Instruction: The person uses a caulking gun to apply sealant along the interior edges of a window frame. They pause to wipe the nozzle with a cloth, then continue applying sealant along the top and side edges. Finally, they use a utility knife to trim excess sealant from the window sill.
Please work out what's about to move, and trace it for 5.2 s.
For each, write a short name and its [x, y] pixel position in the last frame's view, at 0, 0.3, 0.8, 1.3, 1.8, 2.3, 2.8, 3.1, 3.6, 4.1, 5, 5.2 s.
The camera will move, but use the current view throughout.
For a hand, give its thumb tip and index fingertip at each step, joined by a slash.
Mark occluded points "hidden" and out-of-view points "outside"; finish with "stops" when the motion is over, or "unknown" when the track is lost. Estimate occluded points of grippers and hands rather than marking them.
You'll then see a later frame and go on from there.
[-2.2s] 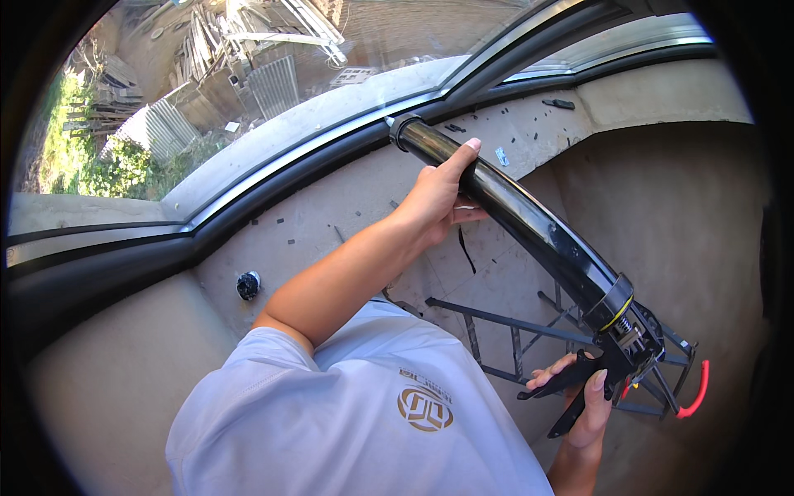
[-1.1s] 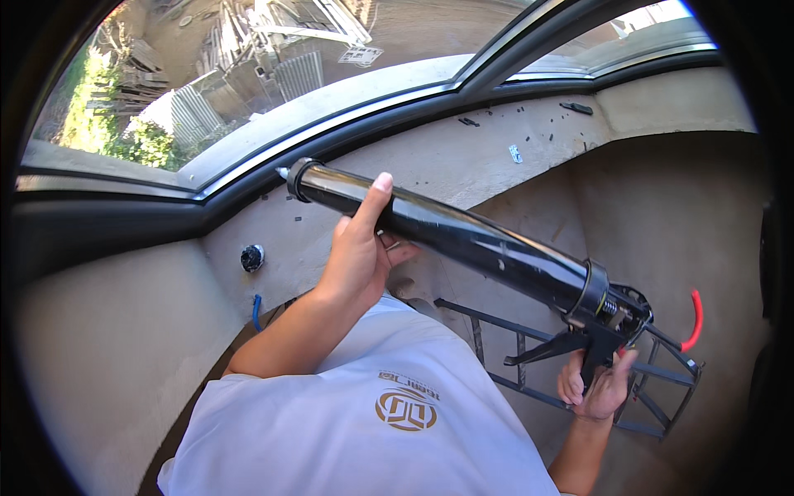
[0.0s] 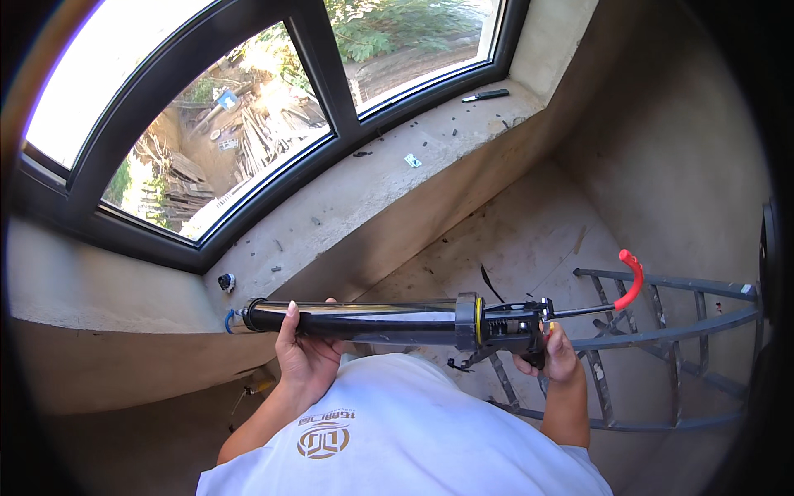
black caulking gun with red hook: [434, 322] [428, 349] [397, 430] [409, 398] [367, 339] [314, 322] [297, 309] [297, 306] [307, 297] [285, 304] stops
black utility knife: [486, 95] [486, 95] [486, 95] [486, 95] [486, 95] [486, 95] [486, 95] [486, 95] [486, 95] [480, 101] [424, 135] [425, 135]
left hand: [289, 304]/[318, 302] [268, 325]/[314, 316] [258, 369]/[299, 374] [306, 367]/[346, 378] [356, 355]/[345, 332] [290, 305]/[300, 313] [274, 294]/[278, 301] [270, 301]/[267, 307] [268, 293]/[248, 304] [303, 218]/[276, 227] [308, 212]/[281, 223] [308, 213]/[282, 224]
right hand: [561, 342]/[511, 337] [537, 402]/[510, 365] outside/[474, 465] [442, 489]/[466, 467] [380, 356]/[400, 350] [387, 327]/[396, 305] [458, 293]/[469, 286] [462, 249]/[473, 241] [488, 112]/[488, 101] [485, 107]/[478, 101] [408, 117]/[408, 129] [409, 116]/[408, 128]

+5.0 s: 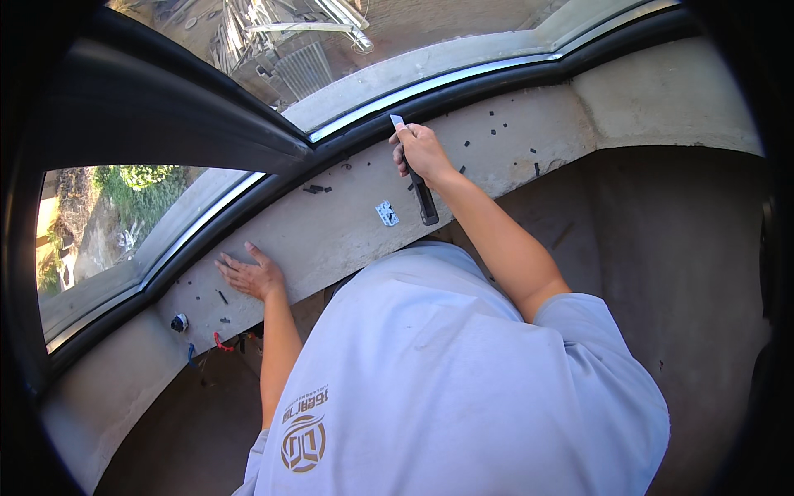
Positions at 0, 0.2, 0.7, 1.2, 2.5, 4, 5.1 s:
black utility knife: [414, 171] [416, 168] [416, 166] [414, 169] [400, 175] [375, 186] [443, 211]
right hand: [398, 124]/[394, 142] [400, 121]/[394, 140] [399, 118]/[395, 140] [392, 120]/[389, 142] [375, 131]/[375, 154] [346, 144]/[351, 168] [417, 207]/[417, 204]

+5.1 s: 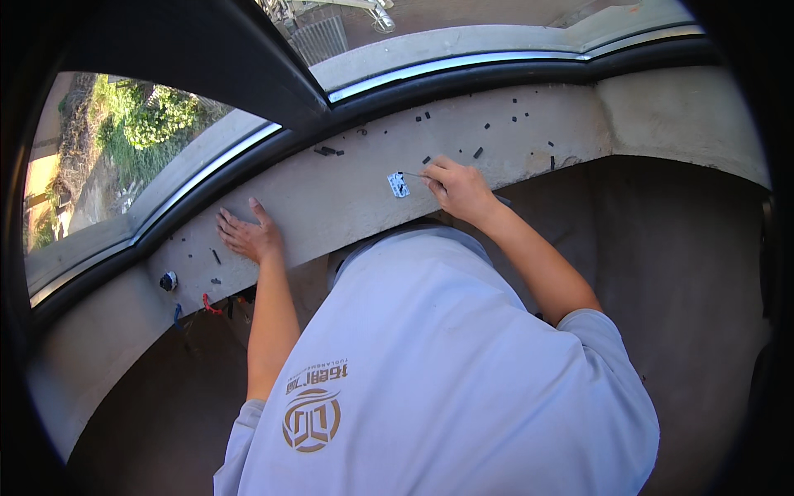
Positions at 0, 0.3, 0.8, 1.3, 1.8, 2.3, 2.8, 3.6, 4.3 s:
right hand: [429, 182]/[430, 178] [435, 191]/[418, 178] [434, 186]/[416, 177] [435, 188]/[421, 178] [443, 193]/[425, 183] [436, 206]/[418, 196] [434, 209]/[418, 198] [425, 192]/[429, 196] [428, 189]/[437, 192]

